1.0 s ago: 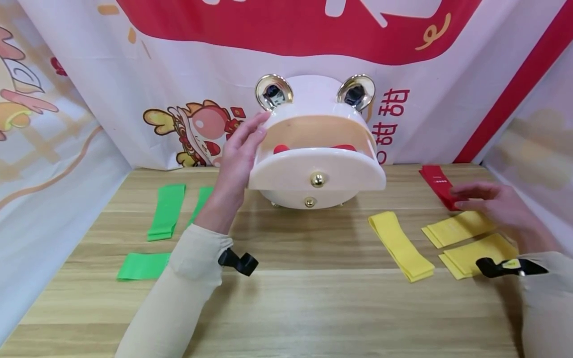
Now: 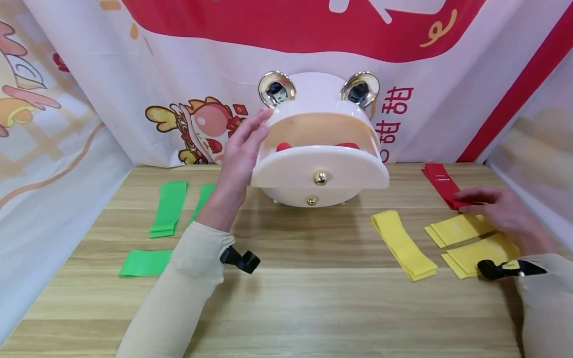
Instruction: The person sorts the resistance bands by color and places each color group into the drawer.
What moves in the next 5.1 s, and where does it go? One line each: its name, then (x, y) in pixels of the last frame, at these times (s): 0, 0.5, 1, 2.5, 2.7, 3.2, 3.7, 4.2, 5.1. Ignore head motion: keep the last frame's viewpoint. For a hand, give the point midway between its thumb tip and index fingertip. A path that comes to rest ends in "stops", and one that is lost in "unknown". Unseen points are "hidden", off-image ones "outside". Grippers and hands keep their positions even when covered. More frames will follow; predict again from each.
red resistance band: (444, 186) (445, 186) (444, 184) (433, 186) (426, 186) (419, 183) (421, 179) (426, 151) (395, 124)
right hand: (454, 198) (455, 196) (452, 191) (451, 158) (445, 158) (439, 156) (439, 147) (451, 109) unknown

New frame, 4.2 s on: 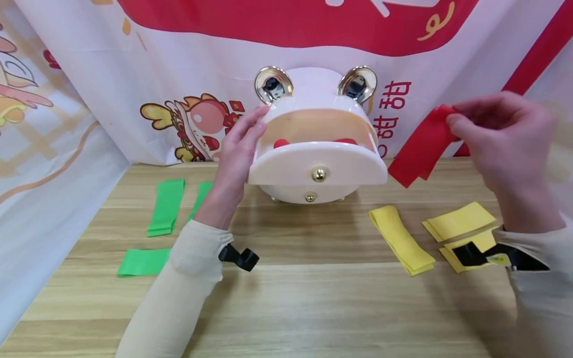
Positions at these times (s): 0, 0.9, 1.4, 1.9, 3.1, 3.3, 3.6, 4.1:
red resistance band: (424, 146) (394, 120) (371, 99) (377, 107) (306, 129) (300, 132) (292, 137) (295, 135)

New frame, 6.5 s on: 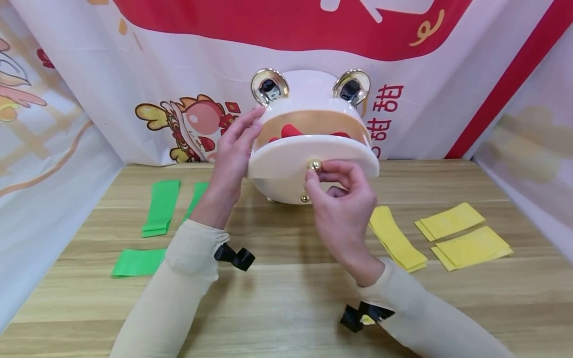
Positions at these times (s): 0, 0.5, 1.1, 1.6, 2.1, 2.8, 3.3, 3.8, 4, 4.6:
white arched top drawer with gold knob: (313, 156) (313, 144) (312, 135) stops
white rectangular middle drawer with gold knob: hidden (299, 170) (299, 170) (299, 170) (299, 170) (308, 168) (309, 170) (310, 180) (311, 184) (312, 190)
right hand: (311, 169) (309, 156) (309, 145) (310, 140) (312, 149) (302, 172) (303, 175) (305, 188) (306, 192) (306, 200)

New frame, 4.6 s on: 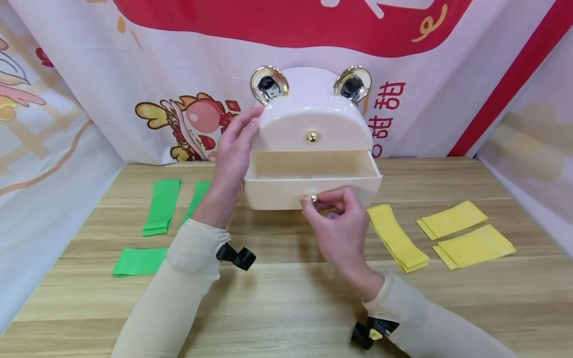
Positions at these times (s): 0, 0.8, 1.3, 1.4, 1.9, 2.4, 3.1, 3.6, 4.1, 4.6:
yellow resistance band: (397, 238) (397, 238) (397, 238) (397, 238) (397, 238) (395, 239) (395, 235) (391, 215) (392, 199) (400, 179)
right hand: (306, 199) (333, 201) (408, 156) (404, 157) (375, 192) (372, 202) (375, 203) (390, 184) (399, 168) (414, 148)

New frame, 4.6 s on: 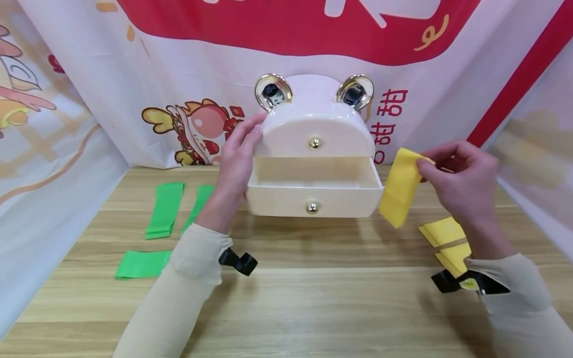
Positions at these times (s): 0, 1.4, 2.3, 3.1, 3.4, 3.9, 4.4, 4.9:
yellow resistance band: (401, 187) (366, 136) (348, 161) (309, 170) (301, 172) (320, 179) (337, 186) (337, 186)
right hand: (416, 155) (393, 100) (360, 148) (313, 170) (304, 171) (298, 175) (350, 156) (417, 164)

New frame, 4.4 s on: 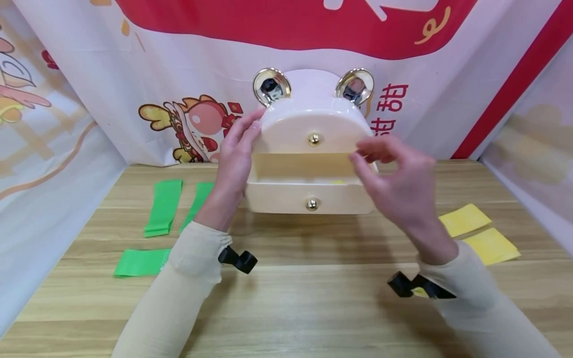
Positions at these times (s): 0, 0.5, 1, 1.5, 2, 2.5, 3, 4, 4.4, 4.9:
yellow resistance band: (462, 220) (462, 220) (462, 220) (462, 220) (462, 220) (462, 220) (458, 223) (457, 213) (452, 210) (446, 187)
right hand: (350, 152) (418, 159) (453, 179) (471, 197) (478, 205) (479, 211) (479, 213) (464, 189) (463, 184) (448, 163)

